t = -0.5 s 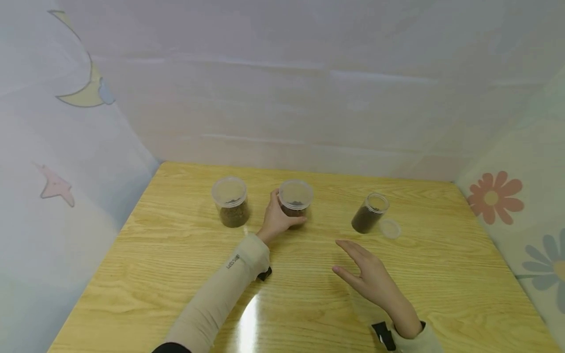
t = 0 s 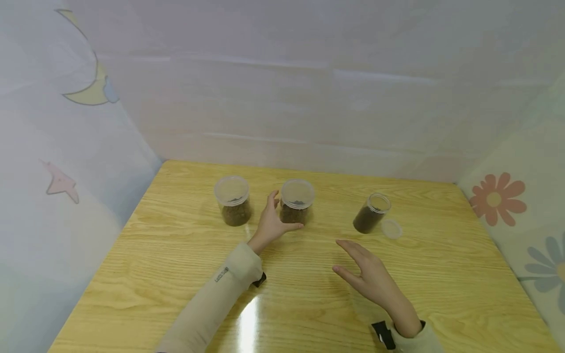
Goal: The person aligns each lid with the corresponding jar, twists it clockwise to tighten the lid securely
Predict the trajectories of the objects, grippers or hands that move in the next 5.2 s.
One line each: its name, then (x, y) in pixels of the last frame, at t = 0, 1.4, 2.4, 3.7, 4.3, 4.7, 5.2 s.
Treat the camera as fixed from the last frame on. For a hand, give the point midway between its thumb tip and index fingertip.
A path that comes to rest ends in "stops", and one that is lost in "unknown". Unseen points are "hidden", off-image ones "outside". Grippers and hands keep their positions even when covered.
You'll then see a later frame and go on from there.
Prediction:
left hand: (296, 207) (299, 238) (321, 242) (346, 243) (357, 224) (362, 219) (368, 213)
right hand: (341, 255) (352, 257) (374, 262) (391, 267) (394, 266) stops

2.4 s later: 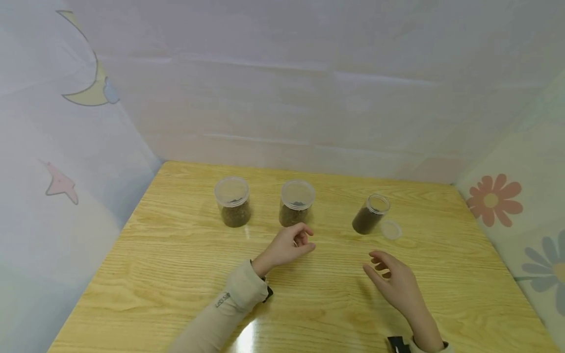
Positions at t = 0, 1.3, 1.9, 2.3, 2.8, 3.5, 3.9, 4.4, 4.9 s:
left hand: (320, 242) (346, 243) (356, 225) (362, 220) (367, 214) (380, 207) stops
right hand: (373, 262) (390, 267) (393, 267) (394, 267) (396, 267) (401, 267) (400, 262) (402, 248) (402, 233)

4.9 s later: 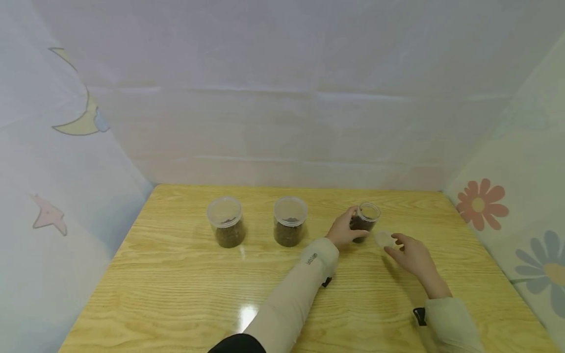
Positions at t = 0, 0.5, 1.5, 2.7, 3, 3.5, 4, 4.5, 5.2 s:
narrow clear jar of tea leaves: (364, 223) (363, 223) (364, 222) (368, 228) (367, 230) (366, 236) (361, 243) (355, 249) (346, 257)
small translucent lid: (385, 239) (384, 239) (386, 239) (390, 245) (391, 247) (391, 251) (389, 255) (385, 259) (377, 262)
left hand: (373, 220) (373, 220) (373, 220) (377, 226) (377, 229) (377, 237) (371, 243) (366, 250) (357, 258)
right hand: (396, 243) (391, 238) (392, 239) (395, 244) (397, 247) (396, 250) (391, 255) (388, 259) (379, 260)

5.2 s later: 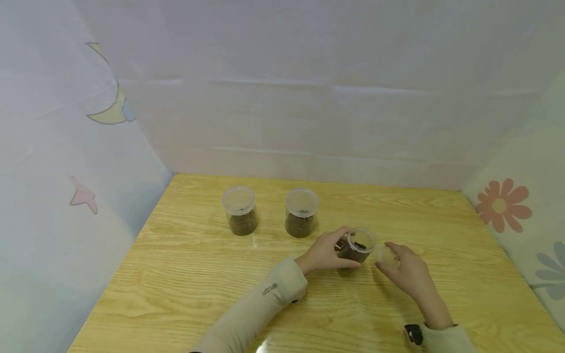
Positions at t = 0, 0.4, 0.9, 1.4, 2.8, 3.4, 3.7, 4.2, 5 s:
narrow clear jar of tea leaves: (355, 249) (347, 251) (336, 253) (326, 252) (300, 248) (292, 246) stops
small translucent lid: (387, 256) (380, 256) (369, 256) (360, 255) (334, 251) (329, 250) (329, 250) (330, 252) (321, 249)
left hand: (366, 251) (357, 253) (347, 252) (336, 250) (310, 247) (301, 247) (299, 249) stops
right hand: (389, 255) (382, 254) (372, 255) (362, 254) (334, 250) (328, 249) (328, 249) (331, 250) (322, 248)

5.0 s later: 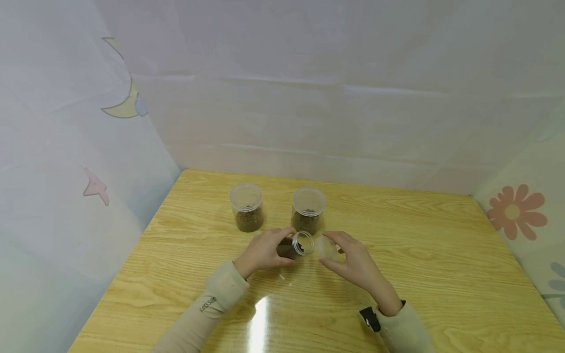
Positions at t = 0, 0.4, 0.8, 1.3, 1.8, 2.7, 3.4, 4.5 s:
small translucent lid: (327, 248) (317, 245) (310, 245) (308, 246) (306, 246) (307, 245) (306, 246) (307, 250)
right hand: (327, 248) (317, 246) (309, 245) (308, 246) (307, 247) (306, 247) (308, 250) (310, 253)

